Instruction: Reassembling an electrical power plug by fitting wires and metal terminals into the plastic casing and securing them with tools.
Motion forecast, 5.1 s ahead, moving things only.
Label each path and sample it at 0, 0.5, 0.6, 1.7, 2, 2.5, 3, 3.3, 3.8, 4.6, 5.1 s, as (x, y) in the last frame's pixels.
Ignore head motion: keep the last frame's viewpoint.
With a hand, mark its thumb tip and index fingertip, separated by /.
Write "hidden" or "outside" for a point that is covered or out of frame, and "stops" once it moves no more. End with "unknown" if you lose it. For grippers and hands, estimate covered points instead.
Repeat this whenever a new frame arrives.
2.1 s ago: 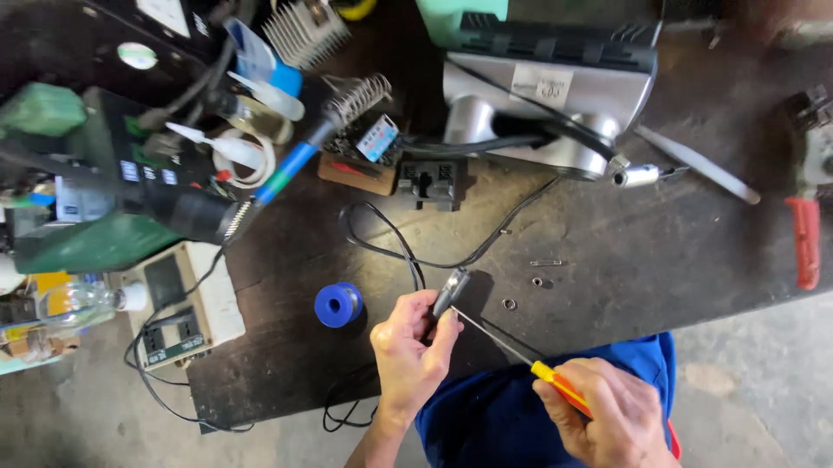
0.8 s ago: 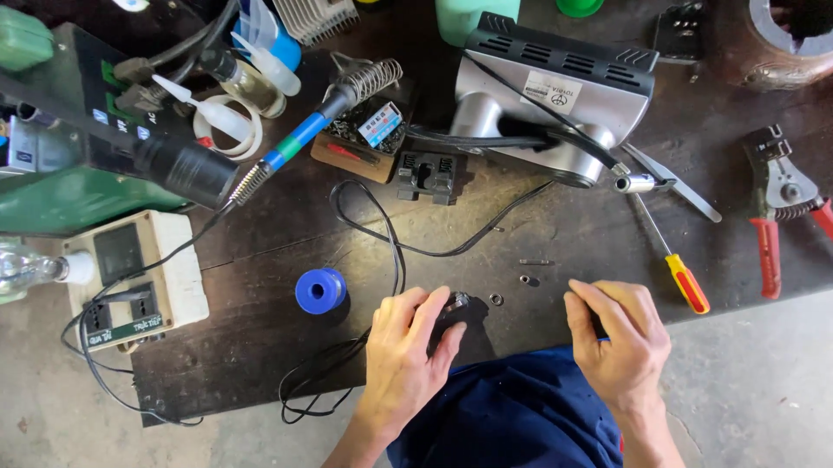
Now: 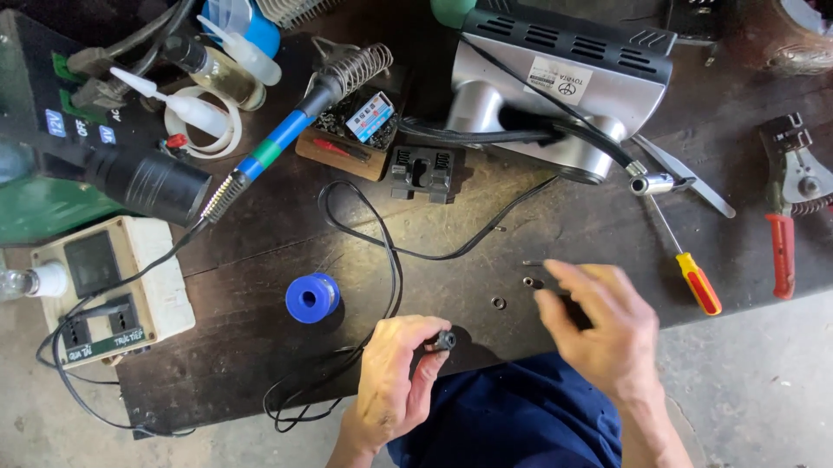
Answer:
black car-lighter plug with cord: (440, 342) (424, 362) (427, 355) (441, 355) (449, 358) (445, 358) (444, 359) (441, 357) stops
small glass fuse: (534, 263) (534, 263) (535, 258) (457, 354) (462, 354) (463, 359) (460, 359) (458, 354) hidden hidden hidden
left hand: (439, 349)/(444, 330) (428, 364)/(425, 350) (429, 359)/(431, 343) (452, 369)/(450, 346) (457, 368)/(460, 343) (462, 369)/(455, 348) (455, 368)/(455, 349) (448, 368)/(451, 347) (447, 365)/(450, 345) (449, 360)/(451, 341) (451, 366)/(453, 345)
right hand: (547, 289)/(554, 266) (541, 262)/(543, 251) (543, 255)/(546, 252) (475, 362)/(466, 351) (475, 367)/(473, 357) (472, 373)/(477, 340) (470, 369)/(464, 353) (464, 362)/(462, 353) (465, 361)/(462, 351) (464, 353)/(461, 346) (466, 354)/(471, 333)

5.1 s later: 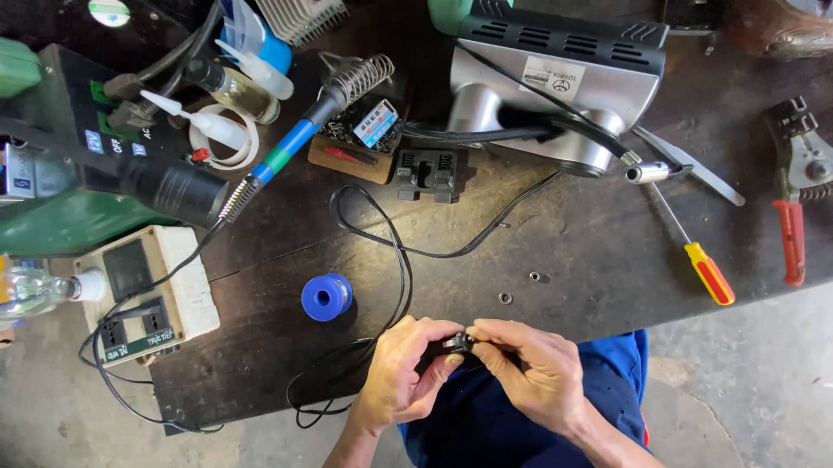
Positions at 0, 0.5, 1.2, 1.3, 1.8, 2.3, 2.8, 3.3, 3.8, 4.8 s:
black car-lighter plug with cord: (453, 343) (446, 330) (509, 304) (520, 301) (525, 295) (436, 282) (438, 274) (446, 278) (465, 305) (459, 320)
metal contact tip: (535, 276) (535, 276) (535, 276) (535, 276) (509, 278) (481, 281) (481, 285) (479, 294) (504, 297) (481, 311)
tiny metal spring: (504, 225) (504, 225) (571, 261) (571, 272) (569, 275) (491, 285) hidden hidden hidden hidden
left hand: (461, 356)/(463, 336) (453, 342)/(455, 326) (515, 302)/(517, 282) (519, 298)/(529, 273) (522, 292)/(539, 273) (479, 282)/(483, 284) (473, 281)/(479, 288) (473, 290)/(473, 301) (469, 322)/(480, 300) (464, 331)/(467, 317)
right hand: (476, 346)/(480, 325) (516, 280)/(524, 245) (577, 263)/(574, 262) (578, 275)/(577, 274) (574, 281)/(575, 278) (502, 300)/(503, 296) (483, 293)/(494, 289) (480, 306)/(481, 279) (501, 306)/(507, 299) (515, 300)/(507, 291)

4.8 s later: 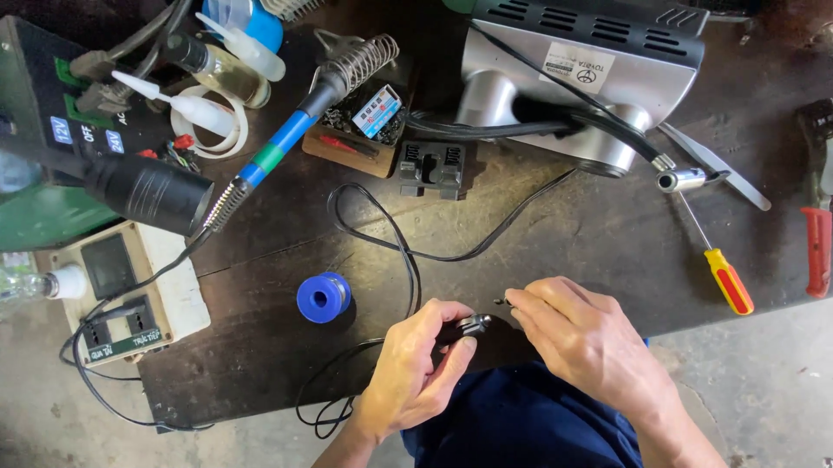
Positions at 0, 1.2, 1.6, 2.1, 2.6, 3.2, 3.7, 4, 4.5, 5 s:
metal contact tip: (485, 319) (482, 310) (481, 310) (478, 312) (474, 313) (474, 304) (471, 305) hidden hidden hidden
threaded metal ring cap: (501, 302) (517, 302) (500, 313) (477, 327) (493, 293) (487, 301) (478, 305) (469, 319) stops
left hand: (467, 339)/(471, 324) (454, 320)/(465, 303) (450, 321)/(462, 304) (450, 330)/(462, 318) (451, 319)/(459, 310) (447, 320)/(454, 303) (450, 315)/(452, 303) (447, 324)/(457, 310) stops
right hand: (520, 306)/(513, 297) (520, 291)/(513, 299) (510, 296)/(498, 290) (487, 338)/(501, 344) (498, 304)/(506, 304) (482, 312)/(502, 320) (489, 309)/(484, 305) (482, 319)/(475, 314) (475, 314)/(471, 309) (473, 328)/(467, 314)

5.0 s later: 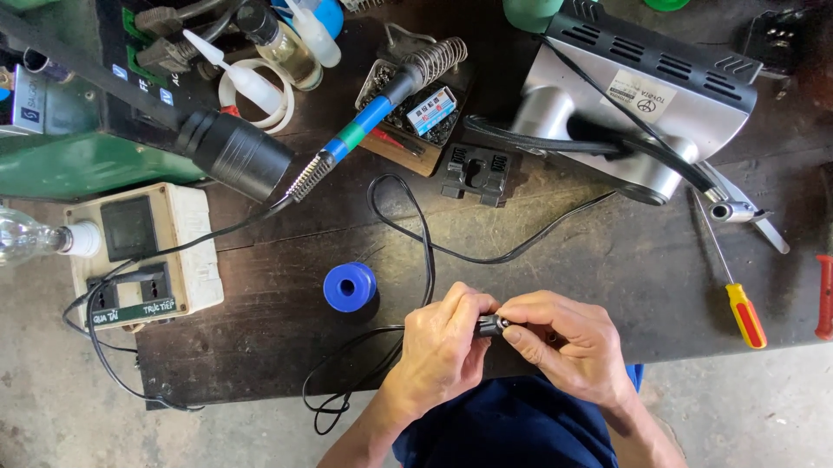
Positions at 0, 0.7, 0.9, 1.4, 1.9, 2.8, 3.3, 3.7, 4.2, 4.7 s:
black car-lighter plug with cord: (487, 325) (483, 323) (474, 323) (466, 327) (464, 329) (459, 314) (418, 321) (419, 325) (425, 320) (422, 314)
threaded metal ring cap: (502, 322) (560, 322) (554, 306) (545, 301) (536, 296) (494, 300) (459, 296) (451, 306) (457, 309) (458, 311)
left hand: (481, 321)/(491, 311) (477, 321)/(491, 313) (485, 315)/(490, 316) (485, 318)/(487, 320) (483, 317)/(486, 319) (477, 306)/(480, 303) (420, 312)/(432, 307) (426, 317)/(438, 312) (450, 314)/(449, 312) (453, 313)/(449, 315)
right hand: (508, 332)/(503, 317) (524, 324)/(520, 296) (541, 311)/(524, 294) (541, 302)/(527, 302) (544, 307)/(524, 287) (503, 303)/(498, 285) (460, 303)/(460, 280) (459, 308)/(459, 301) (462, 314)/(455, 300) (461, 318)/(455, 302)

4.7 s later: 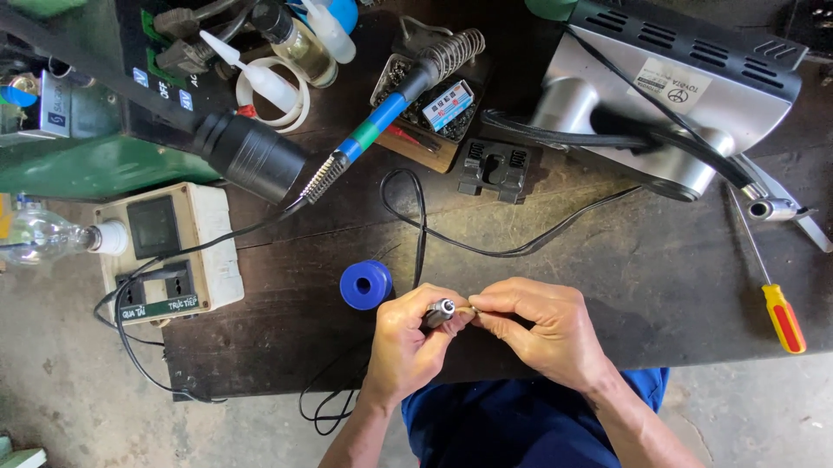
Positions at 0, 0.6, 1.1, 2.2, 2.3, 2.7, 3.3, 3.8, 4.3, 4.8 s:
black car-lighter plug with cord: (437, 313) (443, 316) (452, 321) (452, 320) (452, 321) (452, 324) (449, 328) (447, 337) (453, 325) (451, 325)
threaded metal ring cap: (474, 311) (480, 306) (474, 315) (475, 315) (476, 315) (474, 319) (471, 324) (470, 331) (475, 319) (472, 321)
left hand: (469, 313)/(465, 315) (457, 335)/(454, 307) (458, 330)/(459, 320) (461, 329)/(463, 319) (462, 330)/(464, 320) (460, 333)/(461, 320) (457, 337)/(457, 326) (457, 348)/(457, 335) (463, 336)/(462, 322) (459, 338)/(460, 325)
right hand: (477, 317)/(471, 302) (485, 311)/(481, 300) (481, 322)/(474, 308) (483, 318)/(473, 306) (483, 320)/(475, 308) (480, 326)/(471, 309) (481, 328)/(469, 318) (474, 326)/(478, 330) (479, 324)/(476, 311) (481, 325)/(480, 318)

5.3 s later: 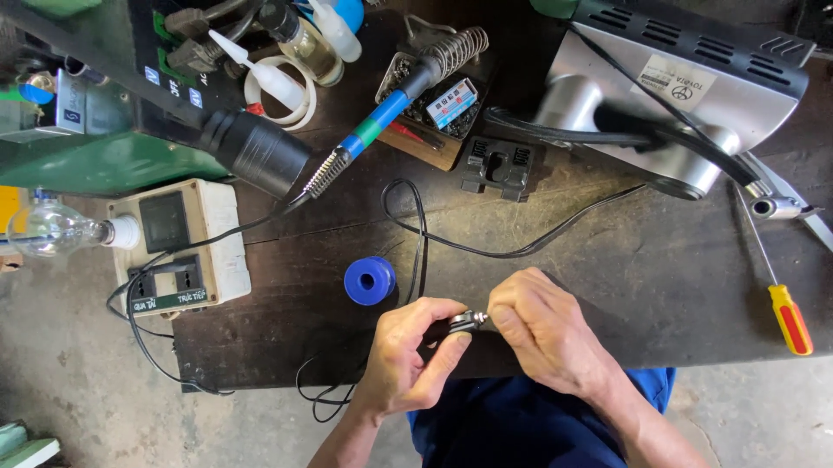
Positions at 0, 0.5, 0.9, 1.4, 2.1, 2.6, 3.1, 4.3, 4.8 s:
black car-lighter plug with cord: (457, 322) (450, 326) (459, 329) (455, 329) (458, 333) (460, 322) (524, 353) (541, 332) (534, 309)
metal contact tip: (484, 316) (483, 319) (483, 322) (482, 326) hidden hidden (551, 342) (569, 323) (549, 298)
threaded metal ring cap: (479, 317) (472, 322) (480, 325) (477, 327) (481, 329) (478, 316) (548, 344) (564, 324) (546, 301)
left hand: (466, 335)/(468, 320) (458, 336)/(459, 325) (468, 338)/(467, 324) (459, 339)/(462, 326) (468, 344)/(467, 331) (467, 334)/(470, 317) (541, 363)/(543, 339) (557, 338)/(559, 328) (540, 319)/(549, 310)
right hand: (497, 311)/(496, 314) (481, 322)/(480, 325) (486, 315)/(498, 332) (483, 325)/(478, 322) (487, 325)/(490, 336) (486, 320)/(491, 321) outside unknown

